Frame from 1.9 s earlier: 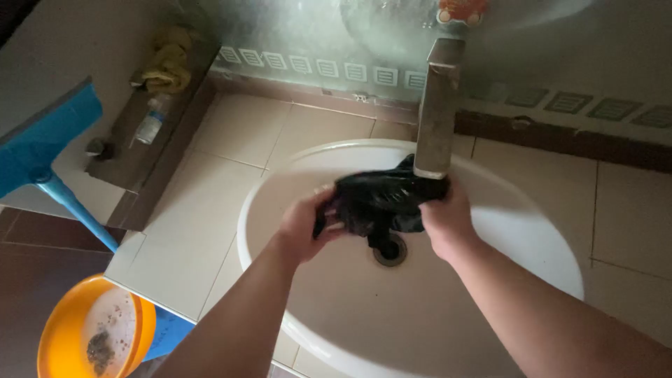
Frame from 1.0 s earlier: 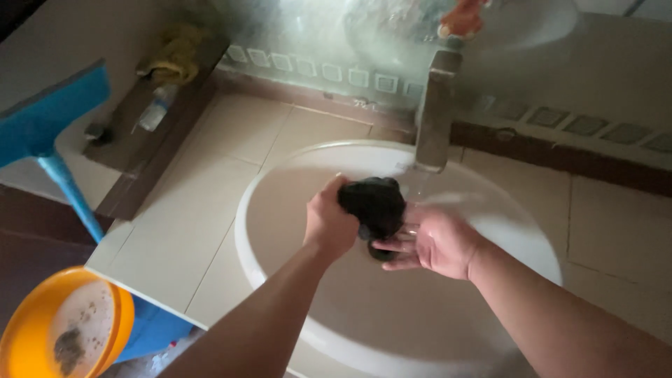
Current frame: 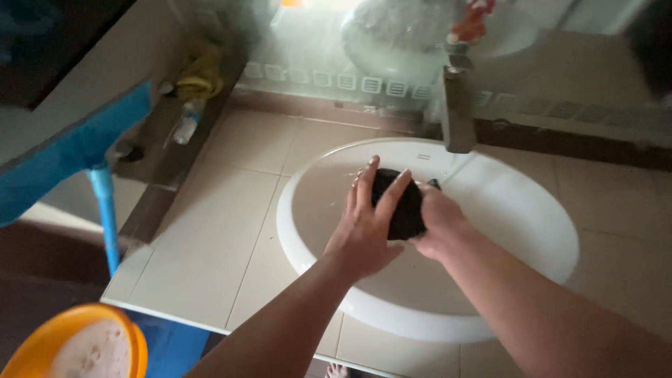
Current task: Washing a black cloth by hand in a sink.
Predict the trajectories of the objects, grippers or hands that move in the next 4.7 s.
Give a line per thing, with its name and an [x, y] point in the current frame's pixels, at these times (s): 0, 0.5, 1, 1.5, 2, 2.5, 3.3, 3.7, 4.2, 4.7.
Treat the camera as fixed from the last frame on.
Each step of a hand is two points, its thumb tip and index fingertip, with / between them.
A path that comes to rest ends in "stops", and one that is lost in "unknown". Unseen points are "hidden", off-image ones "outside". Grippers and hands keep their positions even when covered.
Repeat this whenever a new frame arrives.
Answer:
black cloth: [401, 205] [416, 199] [411, 206] [402, 215] [402, 226] [411, 213] [353, 241] [440, 290] [499, 311] [414, 307]
left hand: [398, 249]/[409, 171] [415, 235]/[411, 185] [404, 241]/[397, 232] [389, 254]/[388, 243] [386, 263]/[383, 247] [412, 251]/[403, 195] [361, 266]/[346, 219] [459, 298]/[432, 256] [510, 356]/[483, 289] [424, 351]/[401, 280]
right hand: [420, 184]/[408, 189] [429, 169]/[427, 177] [424, 173]/[426, 176] [418, 189]/[410, 194] [418, 199]/[413, 200] [439, 193]/[430, 197] [457, 267]/[447, 262] [541, 299]/[530, 292] [555, 293]/[539, 278] [512, 308]/[497, 295]

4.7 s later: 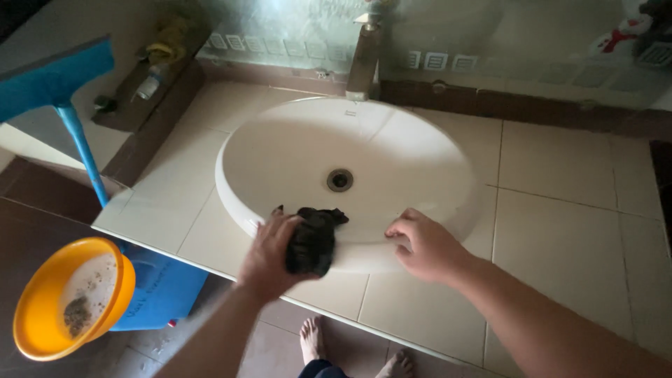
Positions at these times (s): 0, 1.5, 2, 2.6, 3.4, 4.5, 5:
black cloth: [312, 242] [306, 259] [262, 242] [245, 184] [246, 189] [409, 199] [398, 133]
left hand: [317, 279]/[302, 218] [302, 289]/[302, 272] [247, 250]/[253, 233] [232, 178]/[242, 177] [259, 218]/[231, 184] [414, 220]/[409, 180] [419, 119]/[398, 108]
right hand: [401, 248]/[392, 237] [327, 236]/[322, 230] [304, 230]/[301, 227] [325, 220]/[322, 216] [343, 224]/[341, 220] [474, 221]/[474, 218] [508, 237]/[507, 232]

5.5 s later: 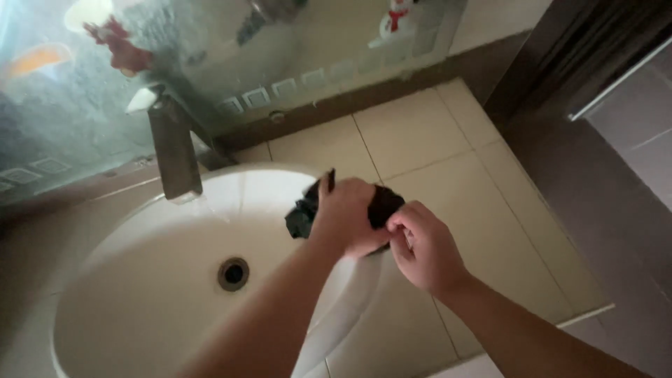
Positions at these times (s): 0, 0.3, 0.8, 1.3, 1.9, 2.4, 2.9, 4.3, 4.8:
black cloth: [341, 208] [308, 183] [146, 253] [218, 311] [154, 234] [214, 203] [203, 196] [219, 315] [149, 298]
left hand: [390, 227]/[372, 201] [306, 193]/[287, 159] [138, 275]/[106, 240] [205, 328]/[217, 289] [165, 264]/[127, 201] [219, 224]/[208, 162] [211, 192]/[202, 177] [219, 339]/[199, 281] [177, 308]/[159, 280]
right hand: [396, 232]/[396, 228] [381, 236]/[375, 228] [293, 274]/[283, 270] [220, 309]/[211, 303] [247, 276]/[241, 265] [228, 244]/[217, 228] [218, 230]/[209, 216] [238, 306]/[231, 288] [295, 290]/[282, 275]

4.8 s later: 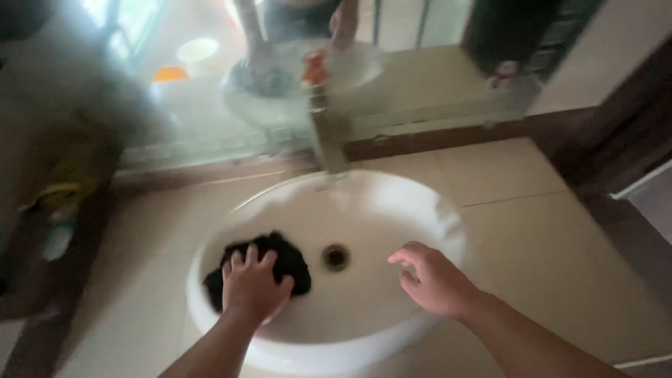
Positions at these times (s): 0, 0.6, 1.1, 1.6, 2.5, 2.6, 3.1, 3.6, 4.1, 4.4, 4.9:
black cloth: [265, 267] [398, 268] [286, 285] [407, 255] [357, 282] [355, 286] [279, 278] [358, 321] [443, 277] [449, 254] [419, 321]
left hand: [286, 281]/[273, 254] [407, 278]/[380, 267] [305, 294]/[273, 257] [412, 282]/[388, 238] [369, 313]/[370, 279] [358, 318]/[361, 288] [276, 298]/[264, 285] [345, 358]/[349, 306] [458, 310]/[473, 298] [463, 282]/[472, 265] [408, 355]/[435, 341]
right hand: [404, 275]/[392, 261] [452, 260]/[444, 255] [443, 259]/[434, 255] [446, 265]/[436, 260] [391, 289]/[382, 278] [384, 294]/[378, 284] [392, 299]/[382, 288] [442, 303]/[436, 280] [524, 315]/[518, 293] [541, 328]/[532, 305] [489, 309]/[481, 290]

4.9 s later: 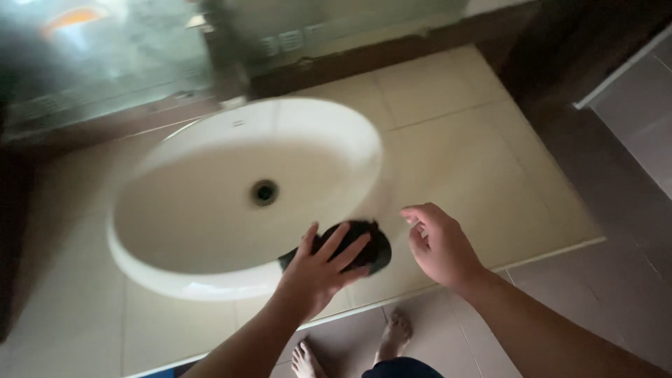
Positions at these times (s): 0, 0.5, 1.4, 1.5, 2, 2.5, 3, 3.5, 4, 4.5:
black cloth: [349, 250] [214, 276] [233, 251] [268, 245] [362, 152] [310, 128] [356, 151] [301, 132] [359, 135] [382, 165]
left hand: [339, 282]/[365, 265] [210, 305]/[200, 278] [274, 257]/[252, 232] [300, 256]/[278, 223] [395, 194]/[406, 167] [351, 108]/[333, 99] [394, 201]/[396, 191] [334, 100]/[318, 91] [393, 170]/[393, 153] [387, 214]/[399, 190]
right hand: [413, 229]/[405, 212] [336, 254]/[316, 222] [374, 220]/[376, 183] [382, 201]/[389, 175] [430, 170]/[421, 166] [469, 163]/[458, 162] [452, 152]/[442, 151] [447, 156]/[440, 154] [429, 151]/[424, 147] [411, 153]/[411, 139]

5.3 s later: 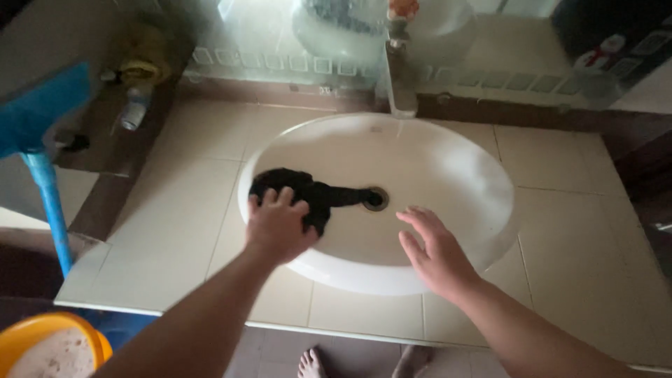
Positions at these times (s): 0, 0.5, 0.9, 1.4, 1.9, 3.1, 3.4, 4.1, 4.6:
black cloth: [297, 196] [345, 219] [337, 214] [360, 168] [378, 164] [380, 152] [388, 151] [391, 164] [375, 164]
left hand: [313, 234]/[302, 212] [365, 236]/[346, 231] [339, 199]/[335, 202] [333, 146]/[345, 141] [335, 167]/[322, 141] [359, 141]/[366, 115] [368, 156]/[375, 133] [384, 207]/[400, 137] [379, 184]/[371, 140]
right hand: [401, 236]/[401, 215] [388, 238]/[394, 221] [353, 254]/[370, 209] [363, 194]/[375, 174] [405, 153]/[416, 141] [412, 165]/[406, 171] [404, 125]/[378, 123] [406, 136]/[383, 144] [382, 135]/[373, 142]

